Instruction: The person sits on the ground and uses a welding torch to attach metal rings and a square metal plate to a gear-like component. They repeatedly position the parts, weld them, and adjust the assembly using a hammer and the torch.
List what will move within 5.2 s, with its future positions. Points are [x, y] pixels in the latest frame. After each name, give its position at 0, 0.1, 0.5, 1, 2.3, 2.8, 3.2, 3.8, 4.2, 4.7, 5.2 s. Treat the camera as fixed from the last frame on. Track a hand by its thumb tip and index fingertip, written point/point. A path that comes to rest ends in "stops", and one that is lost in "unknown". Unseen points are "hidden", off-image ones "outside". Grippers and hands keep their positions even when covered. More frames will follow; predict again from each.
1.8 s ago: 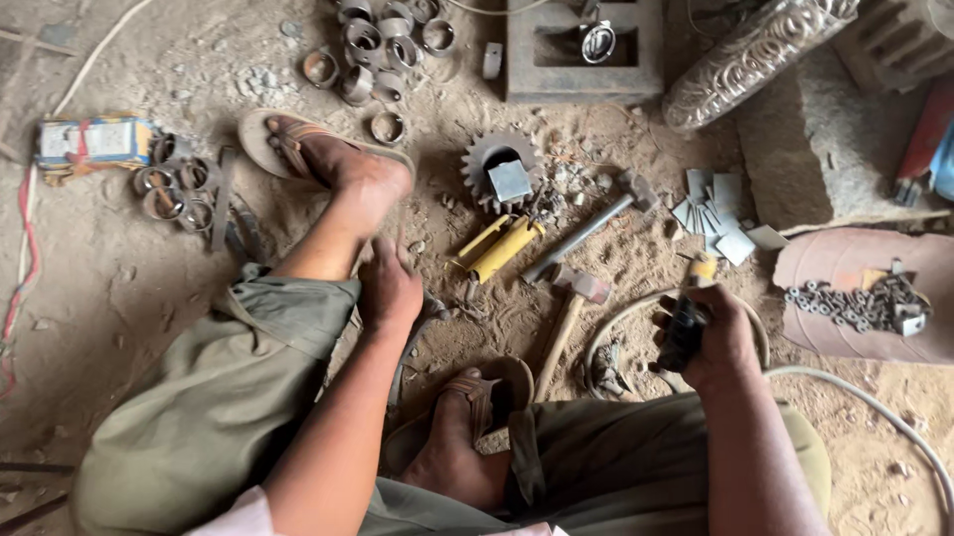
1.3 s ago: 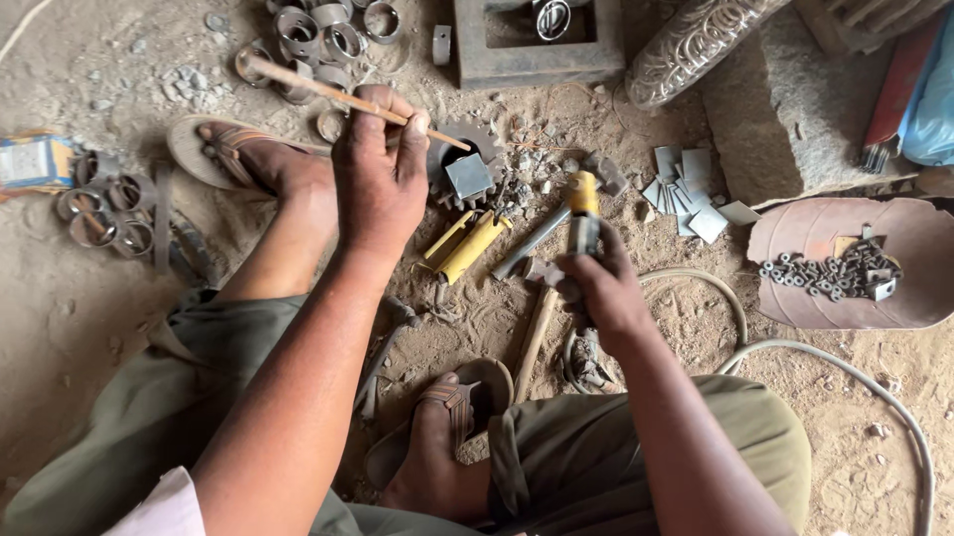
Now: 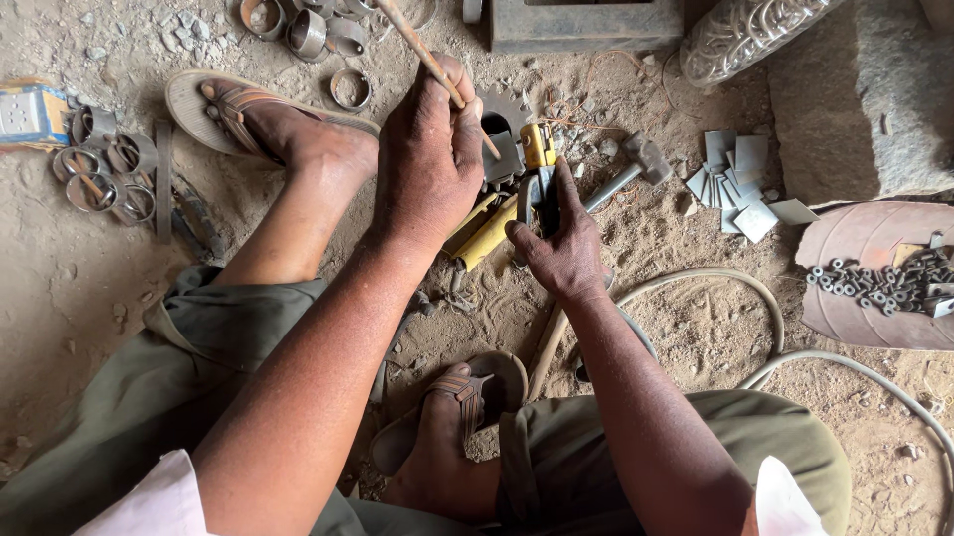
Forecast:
yellow and black welding electrode holder: [541, 182] [541, 183] [540, 190] [543, 194] [529, 212] [536, 225] [556, 200] [490, 227] [488, 216] stops
long thin welding rod: [435, 70] [435, 71] [433, 64] [439, 67] [447, 84] [453, 84] [449, 90] [481, 106] stops
left hand: [475, 100]/[465, 83] [475, 102]/[465, 81] [468, 102]/[464, 74] [476, 99]/[471, 79] [476, 105]/[468, 91] [474, 100]/[465, 86] [474, 106]/[469, 94] [491, 83]/[476, 76] [487, 86]/[479, 87] [492, 90]/[481, 89] [491, 92]/[481, 95]
right hand: [513, 229]/[564, 154] [512, 228]/[563, 153] [512, 230]/[562, 159] [516, 230]/[546, 172] [503, 263]/[551, 189] [498, 255]/[548, 189] [525, 250]/[581, 179] [493, 275]/[508, 204] [496, 256]/[494, 188] [495, 251]/[497, 180] [493, 251]/[497, 177]

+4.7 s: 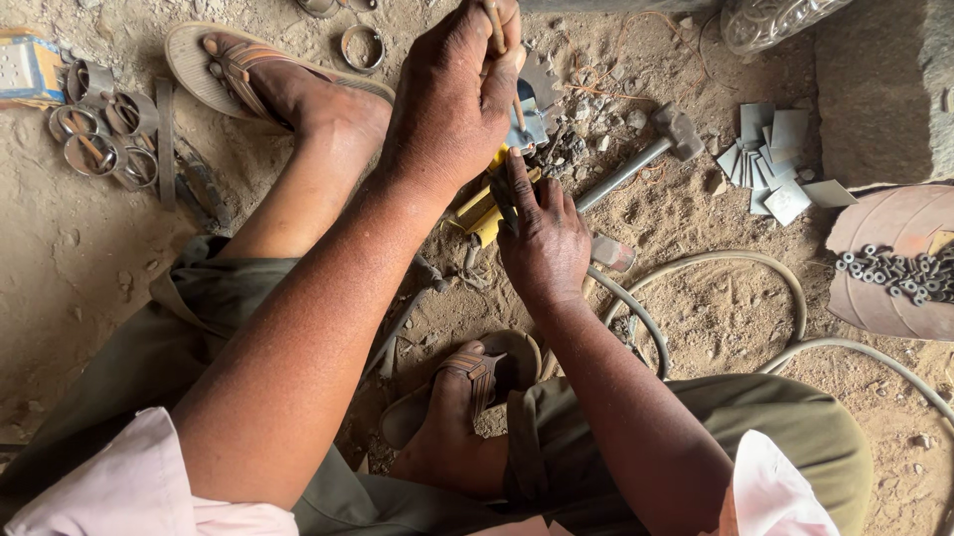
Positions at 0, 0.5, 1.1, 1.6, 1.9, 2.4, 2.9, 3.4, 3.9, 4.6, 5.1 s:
yellow and black welding electrode holder: [505, 191] [506, 191] [506, 191] [507, 186] [559, 201] [543, 103] [537, 107] [538, 111] [539, 105] [679, 221] [666, 231]
long thin welding rod: [505, 57] [505, 57] [498, 35] [500, 32] [461, 55] [361, 114] [368, 101] [372, 97] [368, 92] [307, 59] [487, 189]
left hand: [519, 44]/[507, 41] [518, 46]/[506, 48] [515, 47]/[504, 44] [515, 45]/[505, 42] [481, 49]/[470, 34] [436, 104]/[423, 108] [433, 100]/[419, 104] [437, 103]/[425, 101] [441, 100]/[430, 100] [413, 62]/[403, 71] [459, 225]/[454, 223]
right hand: [510, 226]/[516, 149] [508, 226]/[516, 146] [508, 223]/[517, 144] [508, 220]/[516, 143] [532, 238]/[572, 172] [542, 162]/[551, 84] [529, 156]/[542, 88] [527, 150]/[536, 100] [533, 129]/[553, 97] [673, 247]/[692, 196] [680, 233]/[653, 227]

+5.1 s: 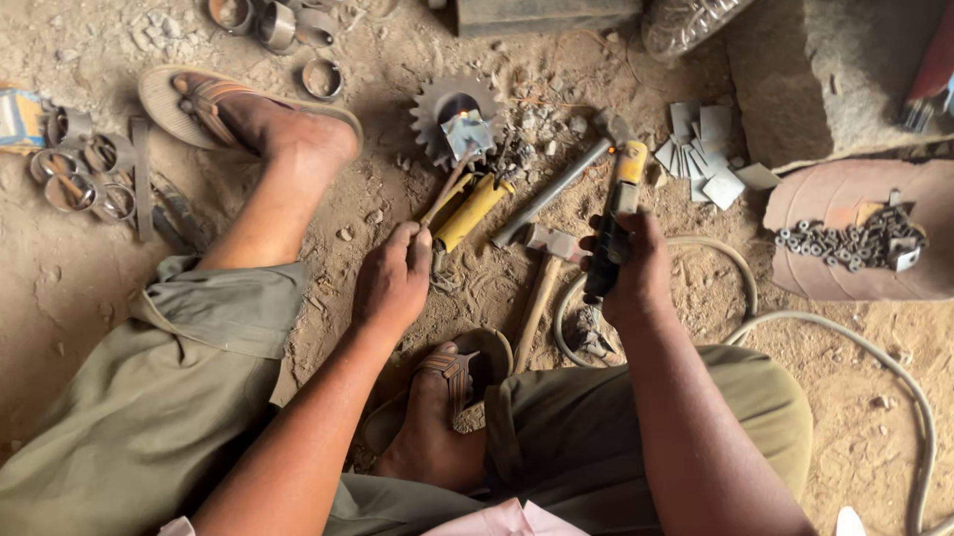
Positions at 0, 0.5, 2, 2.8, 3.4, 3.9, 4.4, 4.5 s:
yellow and black welding electrode holder: [616, 216] [491, 192] [480, 190] [480, 193] [481, 191] [498, 190] [483, 189] [482, 188]
long thin welding rod: [446, 194] [453, 177] stops
right hand: [627, 215]/[605, 214] [467, 199]/[481, 196] [456, 192]/[474, 181] [456, 193]/[474, 186] [458, 194]/[466, 189] [470, 195]/[507, 186] [462, 193]/[476, 185] [460, 192]/[477, 184]

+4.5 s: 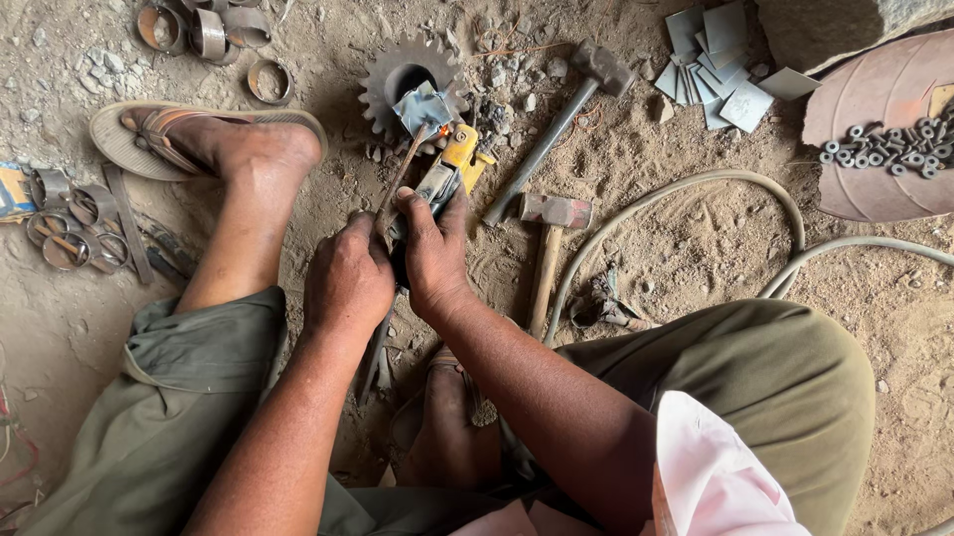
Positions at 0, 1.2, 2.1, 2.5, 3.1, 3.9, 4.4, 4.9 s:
yellow and black welding electrode holder: [437, 183] [510, 199] [578, 236] [584, 230] [583, 231] [583, 228] [588, 224] [622, 191]
long thin welding rod: [401, 174] [394, 175] [393, 212] [393, 200] [394, 181] [313, 125] [349, 166] [375, 226]
square metal plate with ring: [425, 110] [425, 110] [425, 110] [425, 110] [417, 98] [380, 51] [314, 48] [314, 48]
left hand: [376, 234]/[378, 233] [375, 227]/[376, 229] [372, 253]/[374, 248] [365, 240]/[368, 242] [371, 223]/[375, 218] [313, 177]/[313, 169] [350, 222]/[357, 218] [364, 276]/[360, 270]
right hand: [408, 196]/[435, 178] [480, 199]/[521, 186] [551, 221]/[604, 241] [554, 220]/[609, 242] [551, 222]/[608, 243] [578, 214]/[586, 241] [567, 207]/[588, 211] [588, 211]/[645, 192]

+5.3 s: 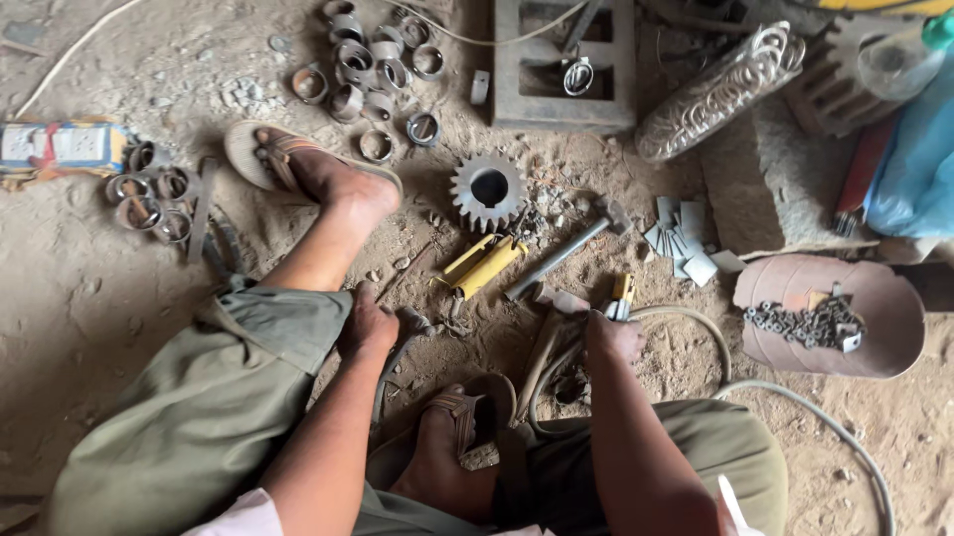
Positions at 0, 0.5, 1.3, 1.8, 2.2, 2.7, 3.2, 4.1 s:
long thin welding rod: [404, 271] [390, 302] [390, 302] [390, 302] [390, 302] [390, 302] hidden hidden
metal ring with crossbar: [139, 213] [139, 213] [139, 213] [139, 213] [137, 242] [387, 178] [469, 209] [463, 207]
left hand: [383, 315]/[363, 281] [458, 328]/[445, 312] [454, 489]/[454, 447] [146, 255]/[140, 254] [120, 252]/[119, 254] [366, 182]/[372, 169] [452, 197]/[458, 201] [438, 219]/[434, 211]
right hand: [597, 305]/[637, 328] [871, 414]/[864, 387] [851, 374]/[844, 367] [680, 245]/[683, 239] unknown

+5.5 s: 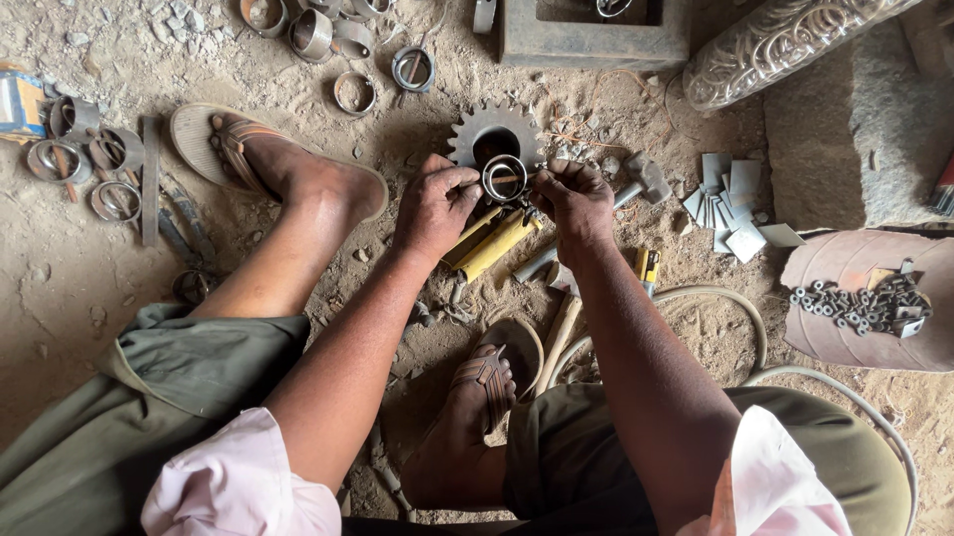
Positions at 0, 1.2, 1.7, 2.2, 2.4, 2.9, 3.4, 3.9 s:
yellow and black welding electrode holder: [647, 272] [644, 278] [644, 278] [641, 277] [642, 275] [651, 270] [622, 231] [658, 274]
small thin metal pin: [528, 179] [465, 178] [481, 176] [478, 176] [477, 175] [479, 172] hidden hidden
left hand: [479, 190]/[475, 180] [458, 191]/[455, 168] [467, 186]/[461, 179] [466, 184]/[461, 176] [467, 183]/[461, 175] [468, 181]/[463, 171] [514, 203]/[498, 191] [525, 238]/[522, 229]
right hand: [543, 175]/[549, 169] [620, 279]/[666, 289] [620, 285]/[661, 292] [612, 284]/[651, 296] [613, 285]/[649, 298] [617, 272]/[660, 282] [668, 199]/[615, 188] [634, 241]/[625, 242]

